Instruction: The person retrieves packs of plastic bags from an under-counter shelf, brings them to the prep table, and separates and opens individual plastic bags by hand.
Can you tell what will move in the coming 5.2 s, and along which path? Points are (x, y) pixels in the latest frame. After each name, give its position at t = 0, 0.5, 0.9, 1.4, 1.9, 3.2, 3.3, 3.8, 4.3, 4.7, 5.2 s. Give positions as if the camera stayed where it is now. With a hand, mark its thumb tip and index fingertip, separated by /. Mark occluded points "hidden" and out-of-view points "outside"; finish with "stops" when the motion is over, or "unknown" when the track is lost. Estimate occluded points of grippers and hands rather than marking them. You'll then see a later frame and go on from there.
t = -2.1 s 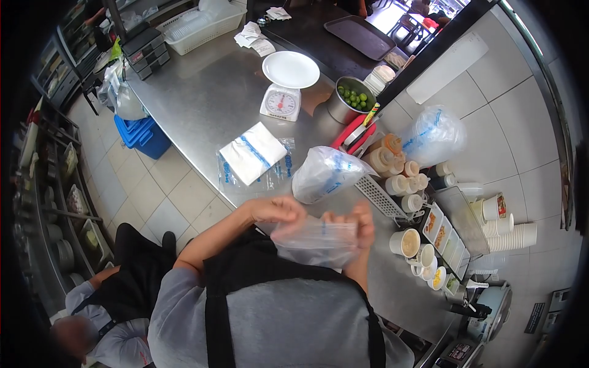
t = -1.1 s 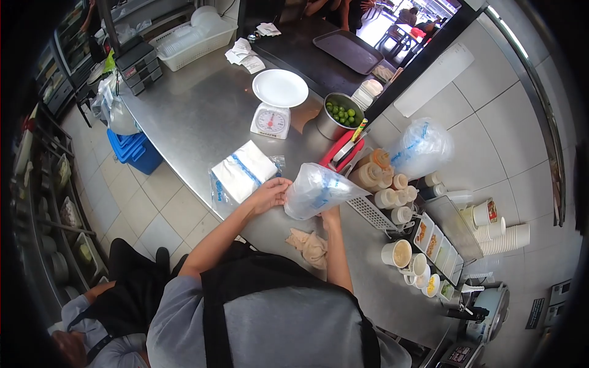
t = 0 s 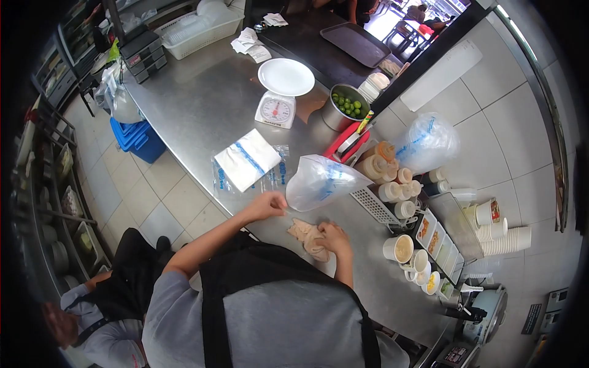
clear plastic bag with blue print: hidden hidden (248, 161) (247, 149) (288, 226) (339, 208) (341, 204) (316, 186) (313, 183) (320, 174) (320, 174)
clear plastic bag with blue print: hidden hidden hidden hidden hidden (274, 221) (274, 221) (274, 221) (274, 221) (293, 218) (307, 222)
crumpled beige cloth: (310, 238) (306, 232) (321, 225) stops
left hand: (282, 216)/(284, 204) (276, 196)/(273, 191) (237, 144)/(238, 145) (240, 141)/(250, 142) (292, 207)/(299, 208) (326, 193)/(321, 198) (321, 170)/(320, 179) (308, 146)/(309, 155) (282, 180)/(281, 177) (272, 227)/(273, 227) (285, 230)/(289, 225)
right hand: (322, 236)/(323, 227) (327, 228)/(330, 226) (333, 232)/(339, 215) (324, 226)/(333, 202) (311, 215)/(315, 214) (381, 185)/(378, 187) (375, 179)/(372, 182) (330, 176)/(335, 170) (340, 109)/(340, 107) (334, 120)/(334, 115) (324, 213)/(321, 213)

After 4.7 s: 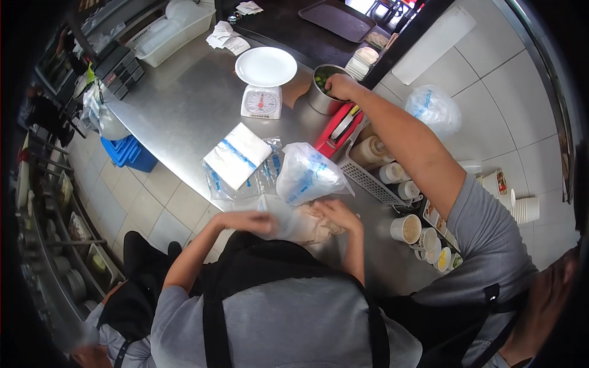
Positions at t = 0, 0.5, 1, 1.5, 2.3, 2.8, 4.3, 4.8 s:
clear plastic bag with blue print: (290, 221) (304, 224) (312, 208) (299, 242) (330, 264) (308, 192) (310, 179) (310, 179)
left hand: (272, 228)/(274, 227) (285, 231)/(288, 225) (260, 204)/(269, 207) (306, 213)/(305, 208) (289, 222)/(289, 220) (302, 149)/(298, 152) (283, 346)/(280, 337) (263, 252)/(253, 234)
right hand: (322, 106)/(321, 101) (321, 211)/(319, 211) (374, 201)/(369, 201) (312, 249)/(304, 239) (386, 288)/(370, 286) (323, 174)/(327, 167) (237, 165)/(238, 163) (228, 125)/(229, 119)

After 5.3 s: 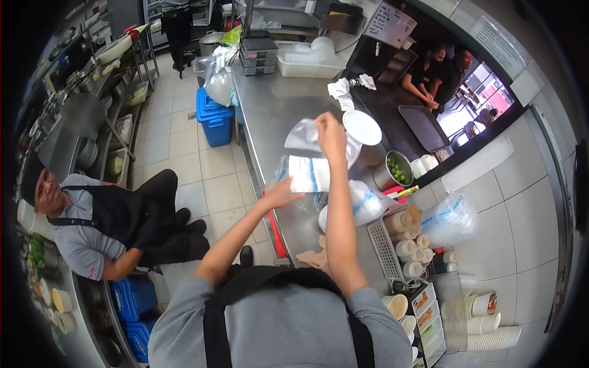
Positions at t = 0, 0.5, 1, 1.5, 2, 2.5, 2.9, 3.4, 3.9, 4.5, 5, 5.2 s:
clear plastic bag with blue print: (315, 140) (285, 215) (311, 319) (284, 304) (224, 293) (231, 298) (255, 313) (241, 323) (343, 304) (346, 208) (353, 214) (353, 214)
clear plastic bag with blue print: hidden hidden hidden hidden hidden hidden hidden hidden hidden (331, 251) (335, 257) (346, 266)
left hand: (301, 196)/(295, 175) (264, 205)/(271, 206) (336, 252)/(343, 256) (262, 271)/(258, 271) (180, 292)/(176, 294) (236, 288)/(227, 287) (236, 290)/(226, 292) (213, 292)/(227, 305) (328, 261)/(329, 261) (329, 204)/(328, 201) (325, 237)/(319, 224) (346, 292)/(352, 273)
right hand: (320, 124)/(320, 123) (300, 204)/(303, 193) (325, 315)/(327, 308) (292, 277)/(294, 272) (285, 229)/(274, 234) (243, 301)/(233, 286) (243, 299)/(238, 288) (271, 291)/(273, 291) (366, 272)/(364, 273) (351, 213)/(353, 209) (370, 245)/(369, 242) (370, 263)/(365, 260)

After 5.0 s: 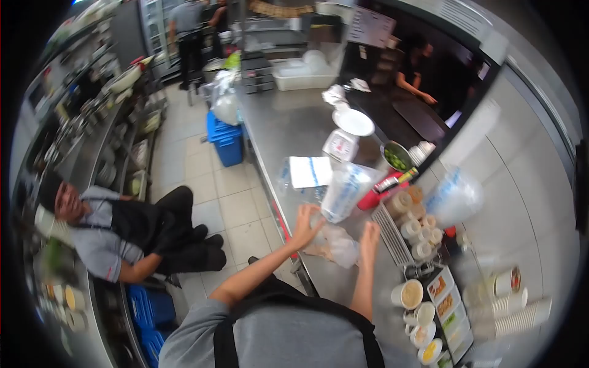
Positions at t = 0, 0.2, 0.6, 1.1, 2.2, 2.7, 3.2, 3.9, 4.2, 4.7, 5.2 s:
clear plastic bag with blue print: (341, 246) (350, 251) (358, 247) (356, 242) (364, 258) (353, 207) (351, 191) stops
crumpled beige cloth: (324, 247) (324, 247) (324, 247) (324, 247) (324, 247) (324, 247) (324, 247) (324, 247) (324, 247) (330, 248) (349, 246)
left hand: (324, 220)/(317, 209) (345, 267)/(350, 247) (342, 247)/(341, 246) (337, 239)/(336, 238) (353, 231)/(356, 235) (347, 159)/(344, 161) (328, 191)/(329, 193) (325, 194)/(321, 193) (325, 197)/(323, 197) (325, 238)/(323, 229) (333, 250)/(326, 247)
right hand: (369, 224)/(369, 223) (369, 237)/(364, 236) (368, 237)/(361, 238) (365, 230)/(358, 236) (397, 217)/(394, 211) (373, 177)/(371, 173) (349, 198)/(351, 192) (355, 207)/(355, 203) (351, 207)/(348, 205) (351, 249)/(356, 246) (364, 233)/(358, 238)

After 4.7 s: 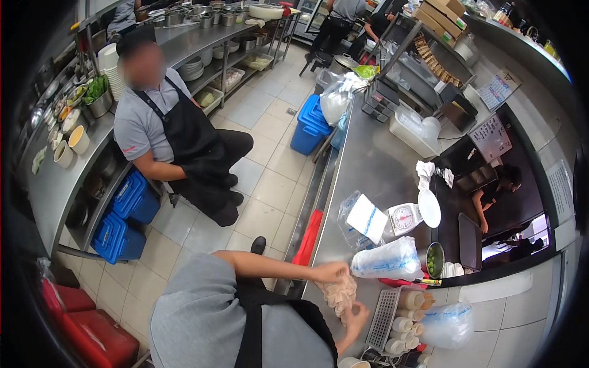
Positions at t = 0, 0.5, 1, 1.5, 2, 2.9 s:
clear plastic bag with blue print: hidden hidden (370, 219) (371, 220) (403, 191) (326, 285)
crumpled beige cloth: (339, 294) (357, 305) (359, 311) stops
left hand: (341, 283)/(345, 275) (343, 299)/(338, 292) (356, 234)/(367, 225) (363, 223)/(365, 219) (412, 177)/(410, 179) (322, 273)/(318, 270)
right hand: (350, 306)/(355, 306) (375, 304)/(368, 304) (341, 290)/(350, 286) (333, 285)/(336, 284) (333, 285)/(336, 284) (354, 281)/(351, 269)

